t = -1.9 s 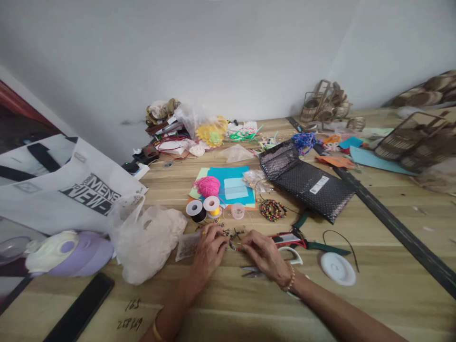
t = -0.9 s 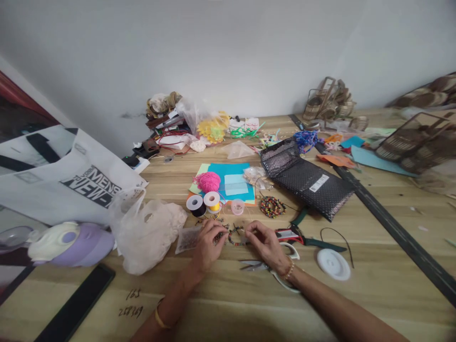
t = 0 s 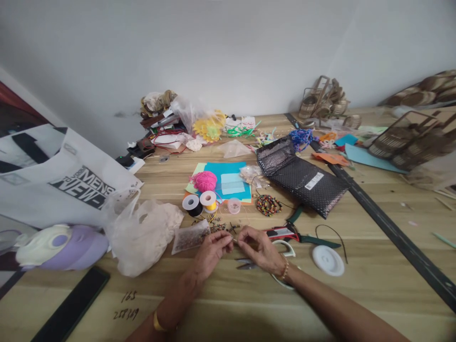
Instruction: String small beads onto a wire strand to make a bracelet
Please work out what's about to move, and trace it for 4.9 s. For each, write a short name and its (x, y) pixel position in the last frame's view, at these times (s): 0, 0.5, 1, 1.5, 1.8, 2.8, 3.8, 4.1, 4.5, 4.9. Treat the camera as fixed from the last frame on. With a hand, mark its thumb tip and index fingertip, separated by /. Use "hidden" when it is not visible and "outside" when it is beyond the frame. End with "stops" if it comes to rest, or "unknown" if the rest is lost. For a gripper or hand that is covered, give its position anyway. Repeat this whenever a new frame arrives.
left hand: (233, 239)/(231, 240) (233, 240)/(232, 240) (234, 240)/(232, 241) (234, 242)/(233, 242) (236, 242)/(235, 245) (234, 241)/(233, 249) (234, 242)/(233, 248) (219, 230)/(221, 231) (220, 236)/(223, 241) (220, 236)/(225, 238)

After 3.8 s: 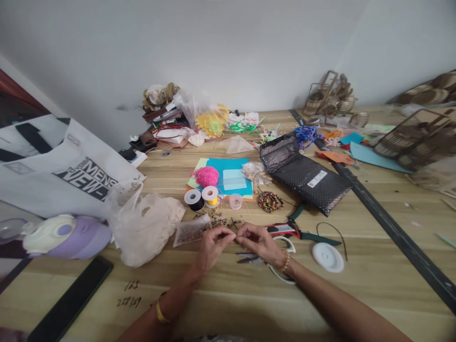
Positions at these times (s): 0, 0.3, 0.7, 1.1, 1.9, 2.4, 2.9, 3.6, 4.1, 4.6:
left hand: (236, 236)/(235, 242) (221, 224)/(223, 225) (221, 231)/(224, 235) (221, 231)/(226, 232) (227, 232)/(230, 234) (232, 239)/(236, 242) (230, 237)/(233, 239) (216, 228)/(219, 230) (214, 229)/(216, 234) (215, 230)/(215, 236)
right hand: (237, 239)/(239, 242) (239, 231)/(242, 237) (238, 233)/(241, 238) (238, 233)/(241, 238) (244, 225)/(245, 228) (247, 221)/(247, 223) (245, 223)/(245, 225) (242, 228)/(241, 233) stops

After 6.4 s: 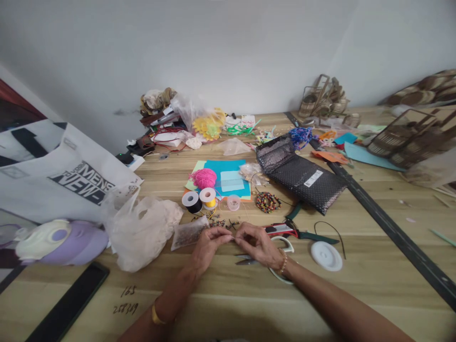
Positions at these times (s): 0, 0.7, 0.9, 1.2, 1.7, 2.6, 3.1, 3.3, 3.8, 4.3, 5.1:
left hand: (232, 238)/(231, 237) (233, 241)/(232, 239) (233, 240)/(231, 241) (234, 238)/(228, 243) (234, 238)/(232, 243) (233, 236)/(230, 241) (234, 243)/(240, 240) (231, 242)/(242, 239) (230, 243)/(237, 246) (236, 241)/(241, 241) (233, 245)/(238, 245)
right hand: (235, 239)/(237, 245) (234, 240)/(237, 245) (234, 240)/(237, 245) (234, 241)/(236, 246) (233, 242)/(234, 243) (234, 240)/(235, 245) (237, 233)/(236, 237) (238, 232)/(235, 234) (240, 226)/(239, 224) (237, 235)/(237, 238) (243, 222)/(244, 224)

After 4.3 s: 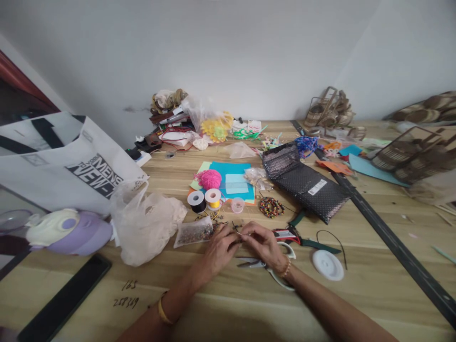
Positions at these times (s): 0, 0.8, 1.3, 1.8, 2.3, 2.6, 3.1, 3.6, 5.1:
left hand: (239, 243)/(244, 243) (236, 247)/(241, 248) (236, 238)/(239, 237) (234, 236)/(235, 241) (226, 227)/(227, 231) (217, 226)/(220, 227) (217, 236)/(220, 241) (220, 235)/(222, 238) (221, 233)/(223, 237)
right hand: (242, 237)/(241, 239) (249, 225)/(248, 226) (244, 231)/(242, 234) (239, 239)/(237, 242) (244, 233)/(243, 238) (247, 228)/(246, 232) stops

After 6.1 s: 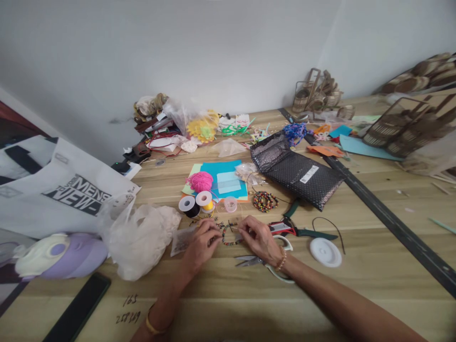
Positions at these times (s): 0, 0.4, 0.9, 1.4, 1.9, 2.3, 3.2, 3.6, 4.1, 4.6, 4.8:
left hand: (221, 236)/(223, 240) (225, 235)/(224, 235) (227, 236)/(226, 236) stops
right hand: (241, 229)/(240, 234) (239, 235)/(239, 241) (237, 239)/(237, 245) (236, 239)/(236, 244) (236, 240)/(236, 244) (235, 239)/(235, 245) (234, 242)/(234, 246) (236, 242)/(234, 241) (231, 246)/(232, 243) (232, 243)/(233, 246) (232, 242)/(232, 246)

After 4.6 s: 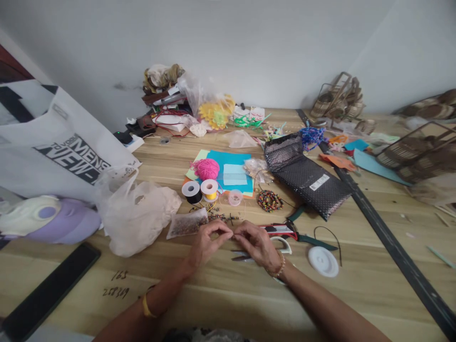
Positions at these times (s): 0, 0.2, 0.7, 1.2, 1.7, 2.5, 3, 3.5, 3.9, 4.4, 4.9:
left hand: (234, 235)/(233, 238) (232, 232)/(232, 235) (216, 231)/(218, 238) (216, 230)/(216, 237) (229, 230)/(228, 233) (230, 233)/(231, 236) (234, 238)/(233, 238) (231, 235)/(235, 237) stops

